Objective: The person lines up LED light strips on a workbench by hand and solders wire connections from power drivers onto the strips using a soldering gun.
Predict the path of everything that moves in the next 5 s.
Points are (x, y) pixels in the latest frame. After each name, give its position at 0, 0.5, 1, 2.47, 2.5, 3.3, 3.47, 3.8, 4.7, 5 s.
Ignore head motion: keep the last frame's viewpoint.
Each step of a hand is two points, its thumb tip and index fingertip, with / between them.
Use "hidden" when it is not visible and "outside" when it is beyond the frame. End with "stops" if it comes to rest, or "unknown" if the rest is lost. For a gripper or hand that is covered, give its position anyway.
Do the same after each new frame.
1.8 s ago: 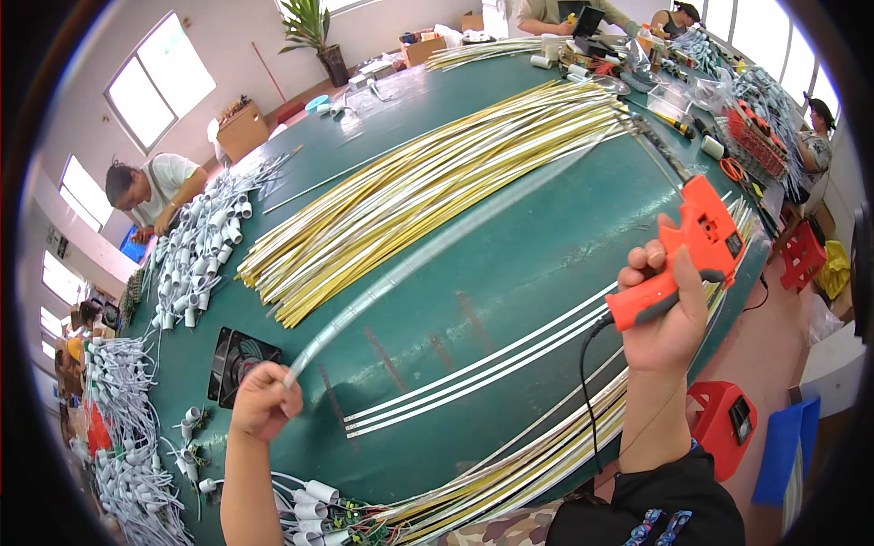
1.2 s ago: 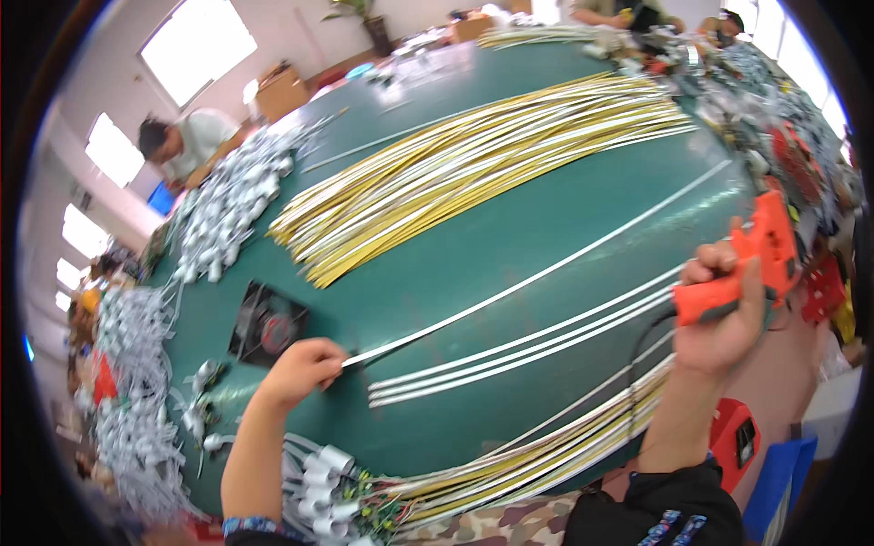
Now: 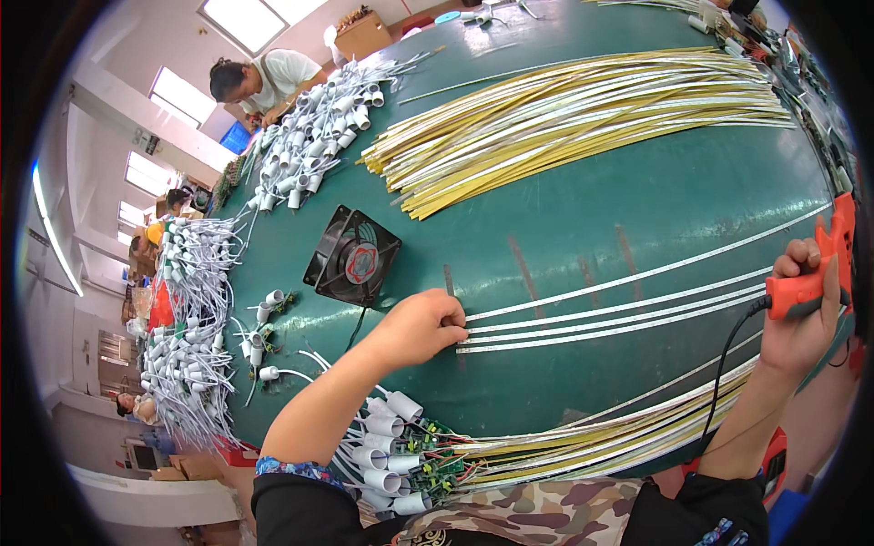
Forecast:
orange soldering gun: (836, 261) (835, 260) (831, 255) (834, 250) (834, 250) (857, 273) hidden (857, 274) (846, 264) (843, 264)
white LED strip: hidden hidden hidden hidden hidden (359, 15) (499, 99) (624, 181) (637, 262) (634, 267)
left hand: (460, 335)/(454, 327) (460, 338)/(456, 333) (453, 333)/(445, 324) (423, 218)/(423, 216) (423, 218)/(423, 215) (326, 233)/(340, 235) (382, 253)/(389, 253) (440, 293)/(445, 291) (450, 304)/(455, 302) (453, 312)/(445, 308)

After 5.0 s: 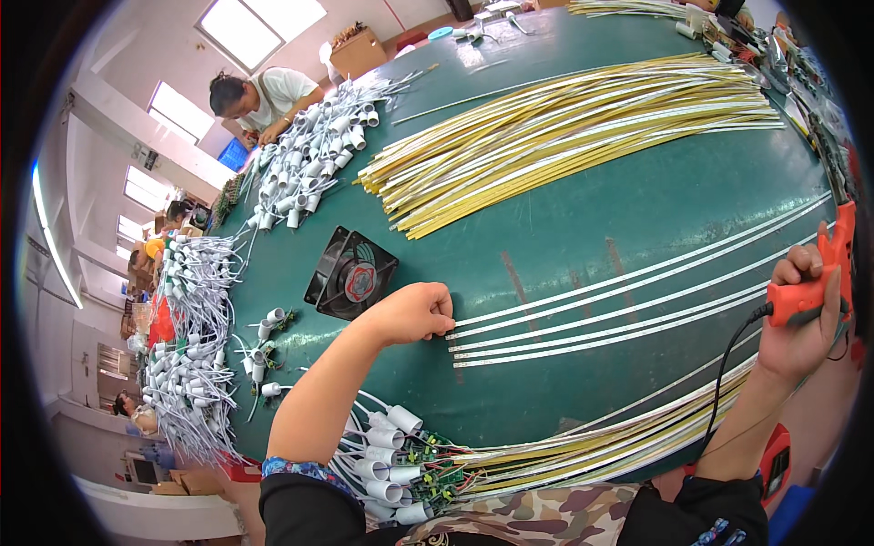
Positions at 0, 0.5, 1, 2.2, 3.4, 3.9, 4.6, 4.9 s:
orange soldering gun: (834, 259) (839, 259) (836, 251) (854, 276) (845, 269) (838, 265) stops
white LED strip: hidden hidden hidden (358, 18) (631, 249) (624, 252) (622, 262) (624, 261)
left hand: (451, 327)/(443, 323) (434, 228)/(427, 225) (443, 196)/(438, 197) (333, 176)/(347, 170) (459, 299)/(458, 302) (435, 306)/(436, 310) (451, 320)/(449, 314) (451, 313)/(439, 298)
right hand: (832, 274)/(817, 223) (833, 275)/(816, 223) (829, 270)/(812, 220) (848, 300)/(840, 238) (842, 296)/(829, 230) (838, 290)/(825, 227) unknown

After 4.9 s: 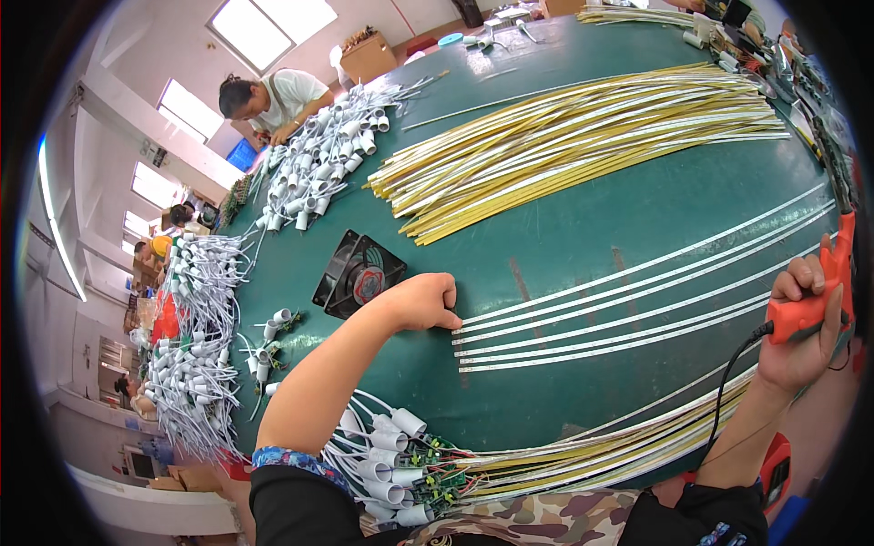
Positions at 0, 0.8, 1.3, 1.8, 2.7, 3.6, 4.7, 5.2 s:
white LED strip: hidden hidden (620, 195) (630, 230) (623, 266) stops
white LED strip: hidden hidden hidden hidden hidden hidden (574, 63) (511, 98)
left hand: (456, 319)/(445, 304) (436, 220)/(436, 215) (434, 301)/(437, 288) (460, 306)/(466, 318) (451, 315)/(453, 315) (439, 236)/(441, 231) (381, 248)/(377, 261) (352, 249)/(356, 262)

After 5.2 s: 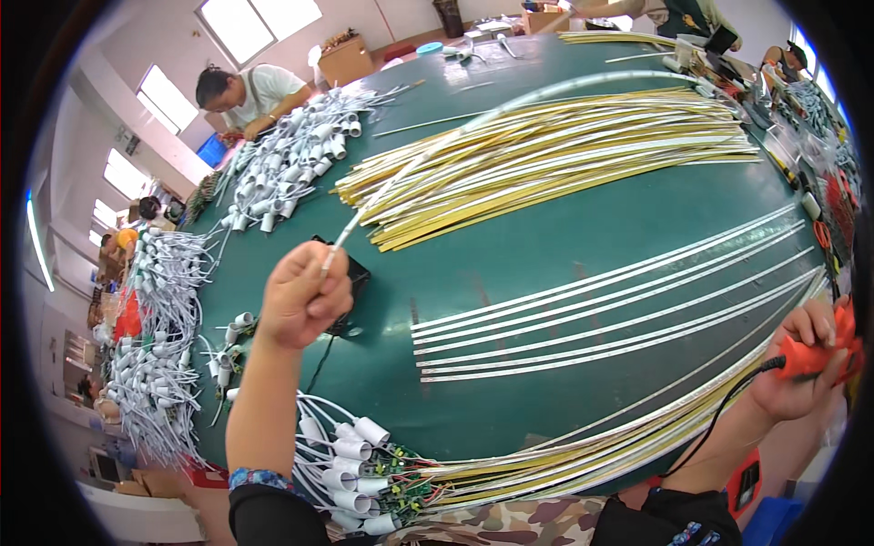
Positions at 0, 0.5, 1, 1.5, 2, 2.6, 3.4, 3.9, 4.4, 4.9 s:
orange soldering gun: (836, 334) (820, 324) (810, 318) (809, 314) (811, 305) (812, 300) stops
white LED strip: (492, 115) (589, 251) (589, 249) (590, 278) stops
white LED strip: hidden hidden hidden hidden (582, 184) (594, 185) (589, 248) (586, 266) stops
left hand: (322, 255)/(325, 269) (426, 295)/(426, 302) (411, 308)/(415, 308) (423, 315)/(423, 315) (413, 257)/(410, 255) (417, 247)/(422, 248) (407, 307)/(408, 306) (417, 303)/(415, 305) (417, 310)/(405, 306) (413, 284)/(396, 278)
right hand: (839, 356)/(842, 291) (824, 338)/(822, 277) (818, 326)/(812, 268) (815, 320)/(807, 264) (812, 320)/(805, 266) unknown

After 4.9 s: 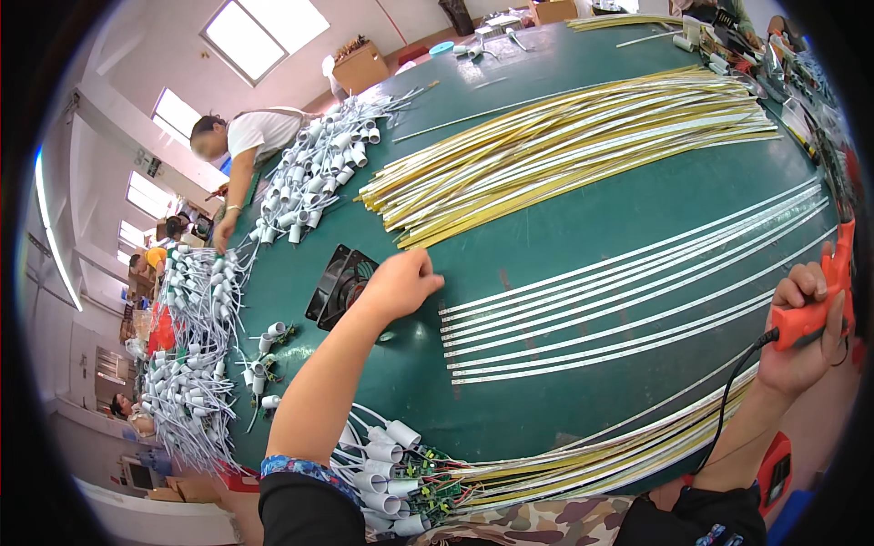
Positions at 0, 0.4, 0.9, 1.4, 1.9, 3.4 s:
orange soldering gun: (834, 278) (836, 277) (837, 274) (841, 280) (834, 283) (842, 298)
white LED strip: hidden hidden (544, 150) (598, 217) (570, 212) (599, 233)
left hand: (439, 286)/(422, 282) (422, 246)/(422, 246) (382, 241)/(396, 235) (428, 297)/(420, 307) (392, 305)/(401, 305) (452, 301)/(447, 305)

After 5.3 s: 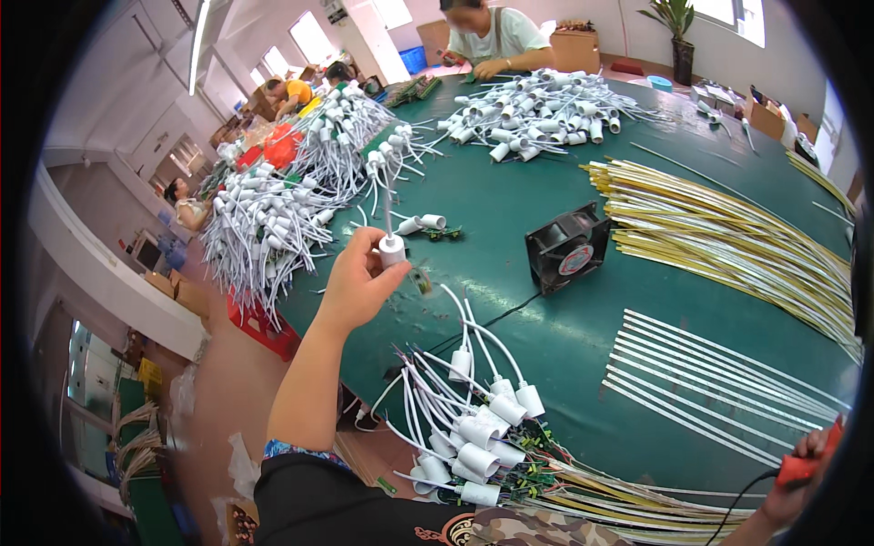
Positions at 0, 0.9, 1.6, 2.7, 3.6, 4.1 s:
orange soldering gun: hidden (729, 387) (709, 426) (743, 381) (725, 384) (783, 409)
power driver with white cap and cable: (392, 251) (676, 368) (666, 367) (666, 400) (648, 407) (630, 350)
left hand: (403, 272)/(396, 251) (683, 398)/(684, 357) (680, 376)/(674, 359) (669, 414)/(680, 409) (658, 414)/(658, 407) (607, 362)/(638, 360)

